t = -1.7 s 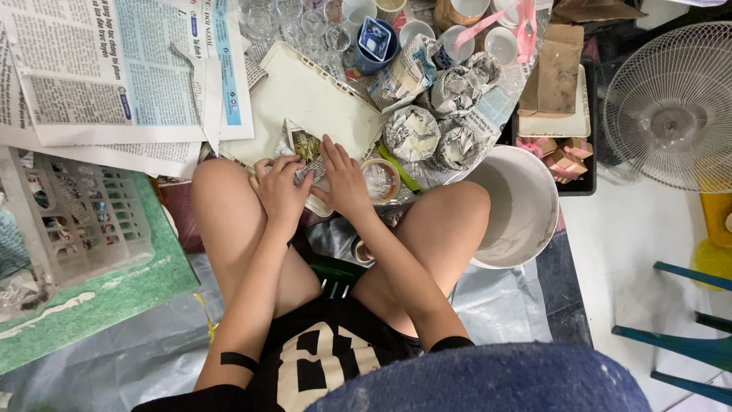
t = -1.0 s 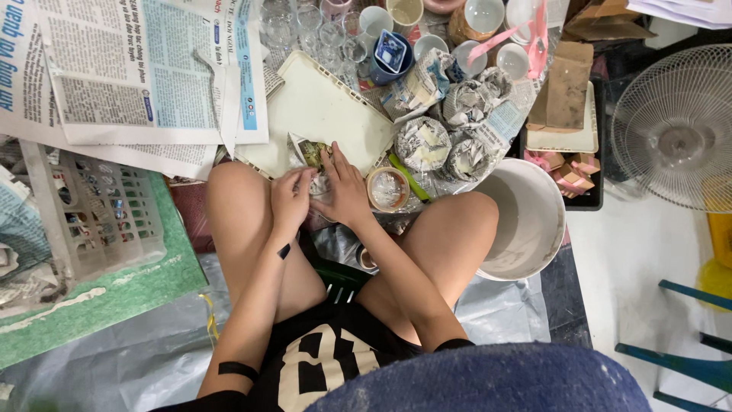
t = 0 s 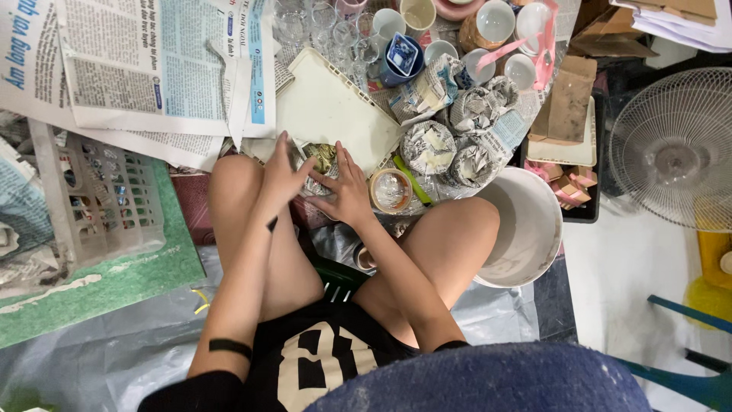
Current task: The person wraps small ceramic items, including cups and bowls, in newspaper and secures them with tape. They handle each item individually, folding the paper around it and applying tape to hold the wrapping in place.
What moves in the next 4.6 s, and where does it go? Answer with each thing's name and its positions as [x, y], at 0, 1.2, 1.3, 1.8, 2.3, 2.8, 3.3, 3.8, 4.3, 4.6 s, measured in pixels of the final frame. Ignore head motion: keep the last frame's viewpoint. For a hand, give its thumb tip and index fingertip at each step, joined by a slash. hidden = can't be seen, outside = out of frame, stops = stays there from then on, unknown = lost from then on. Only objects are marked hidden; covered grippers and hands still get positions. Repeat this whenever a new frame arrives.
newspaper-wrapped ceramic item: [316, 167] [322, 171] [318, 170] [326, 168] [321, 169] [324, 167] [314, 142] [312, 124] stops
roll of masking tape: [390, 190] [390, 190] [390, 190] [390, 190] [390, 190] [390, 190] [393, 183] [361, 193] [347, 218] [351, 227]
left hand: [315, 155]/[283, 127] [304, 168]/[311, 159] [299, 155]/[299, 133] [302, 177]/[306, 148] [298, 167]/[298, 155] [321, 189]/[303, 155] [303, 154]/[281, 144] [336, 209]/[315, 182] [348, 215]/[336, 195] [350, 216]/[348, 199]
right hand: [311, 200]/[312, 173] [312, 198]/[317, 159] [311, 200]/[317, 165] [316, 197]/[318, 164] [314, 198]/[318, 170] [316, 195]/[316, 166] [358, 178]/[365, 164] [373, 216]/[381, 203] [381, 236]/[382, 214] [382, 237]/[379, 231]

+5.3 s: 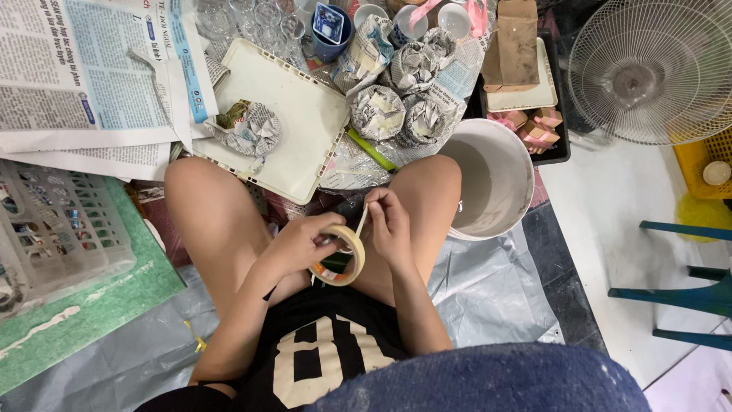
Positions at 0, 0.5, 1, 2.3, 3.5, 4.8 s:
roll of masking tape: [337, 254] [347, 255] [341, 239] [287, 217] [295, 217] [324, 227]
strip of masking tape: [363, 220] [362, 229] [366, 235] [334, 164] [323, 168] [323, 168]
left hand: [339, 246]/[343, 226] [349, 237]/[353, 236] [339, 238]/[340, 235] [274, 194]/[282, 201] [295, 200]/[303, 198] [328, 244]/[331, 209]
right hand: [372, 201]/[368, 201] [375, 215]/[371, 213] [391, 223]/[367, 217] [335, 179]/[336, 158] [337, 176]/[345, 171] [334, 236]/[334, 230]

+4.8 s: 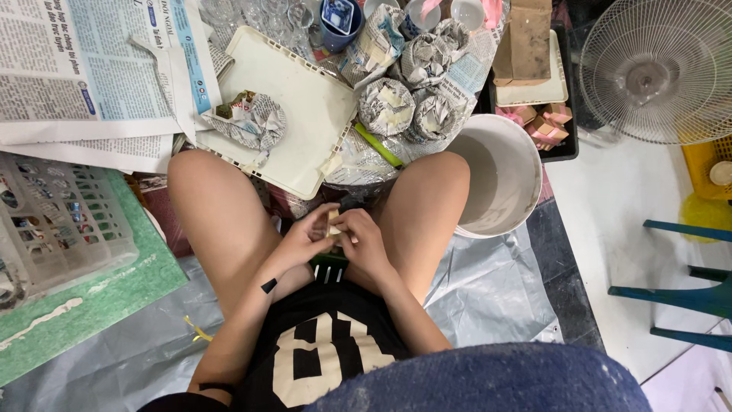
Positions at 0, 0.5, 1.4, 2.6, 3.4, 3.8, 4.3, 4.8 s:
strip of masking tape: hidden [340, 226] [348, 145] [352, 141] [353, 145] [350, 144] [349, 142] [352, 150]
left hand: [334, 241]/[338, 206] [329, 217]/[331, 212] [327, 209]/[333, 214] [331, 211]/[337, 216] stops
right hand: [340, 233]/[340, 228] [342, 224]/[344, 224] [341, 155]/[362, 133] [338, 154]/[356, 131] [348, 139]/[352, 143] [351, 141]/[355, 139] [345, 141]/[352, 143] [358, 147]/[362, 160]

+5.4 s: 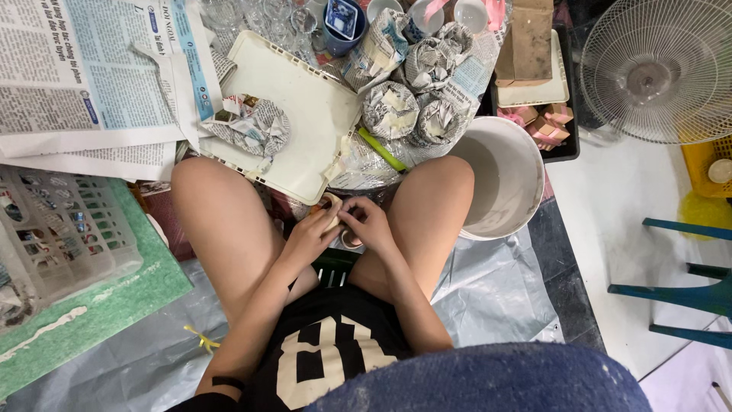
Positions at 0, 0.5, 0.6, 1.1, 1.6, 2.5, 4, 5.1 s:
newspaper-wrapped ceramic item: [255, 126] [255, 126] [255, 126] [255, 126] [255, 126] [255, 126] [248, 134] [274, 139]
roll of masking tape: [327, 213] [333, 219] [341, 219] [322, 235] [312, 238] [259, 212] [298, 105] [298, 105]
strip of masking tape: hidden hidden hidden [341, 228] [331, 233] [333, 188] hidden hidden
left hand: [339, 229]/[340, 200] [341, 231]/[340, 198] [346, 224]/[347, 202] [329, 230]/[331, 225] [325, 229]/[324, 225] [238, 200]/[242, 196] [254, 147]/[225, 152] [262, 154]/[265, 149]
right hand: [340, 214]/[345, 210] [344, 228]/[345, 222] [354, 220]/[357, 214] [340, 229]/[345, 214] [335, 240]/[333, 240] [320, 188]/[339, 178] [314, 166]/[287, 141] [291, 171]/[281, 157]

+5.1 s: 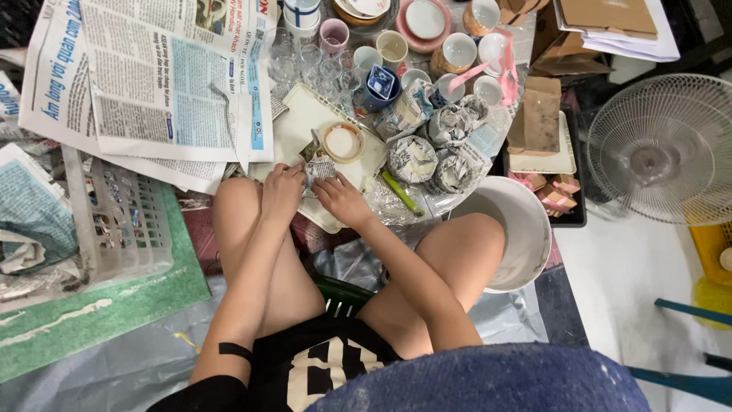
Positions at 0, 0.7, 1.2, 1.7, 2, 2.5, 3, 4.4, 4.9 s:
strip of masking tape: hidden hidden hidden hidden hidden [370, 188] [370, 186] [320, 180] [322, 175]
left hand: [299, 181]/[302, 177] [308, 193]/[307, 186] [295, 203]/[297, 192] [313, 217]/[306, 182] [311, 207]/[306, 186] [314, 206]/[308, 184] [312, 200]/[307, 174] [306, 198]/[308, 187] [308, 195]/[308, 186]
right hand: [323, 198]/[316, 185] [325, 162]/[320, 138] [316, 186]/[309, 173] [318, 189]/[312, 183] [346, 173]/[341, 166] [371, 181]/[376, 183] [372, 184]/[377, 181] [324, 192]/[341, 158] [322, 186]/[345, 162]

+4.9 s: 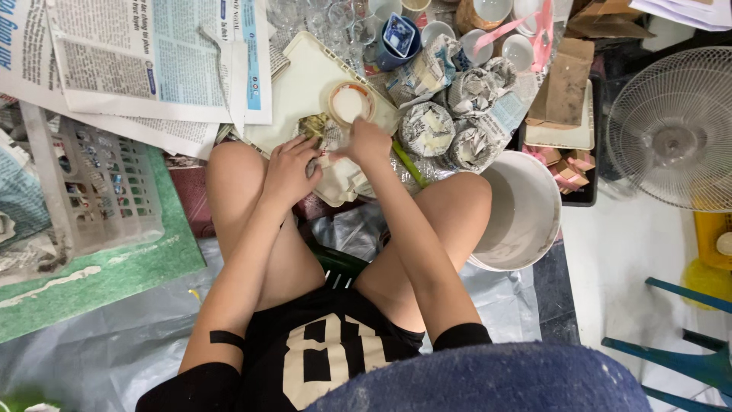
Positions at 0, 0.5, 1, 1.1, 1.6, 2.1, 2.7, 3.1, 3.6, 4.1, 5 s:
strip of masking tape: hidden [376, 163] [371, 163] [364, 154] [342, 112] [317, 113] hidden hidden hidden hidden hidden
left hand: [317, 167]/[317, 158] [319, 172]/[328, 156] [317, 175]/[333, 158] [318, 178]/[330, 165] [320, 182]/[330, 165] [322, 184]/[327, 166] [315, 175]/[317, 133] [313, 162]/[320, 151] [313, 178]/[321, 160] [315, 179]/[323, 164] [316, 168]/[306, 142]
right hand: [332, 158]/[357, 133] [370, 169]/[381, 163] [359, 163]/[372, 153] [351, 158]/[364, 147] [339, 119]/[340, 95] [338, 143]/[325, 110] [338, 125]/[343, 103] [338, 143]/[343, 123] [330, 138]/[332, 116] [330, 141]/[335, 134] [336, 146]/[339, 136]

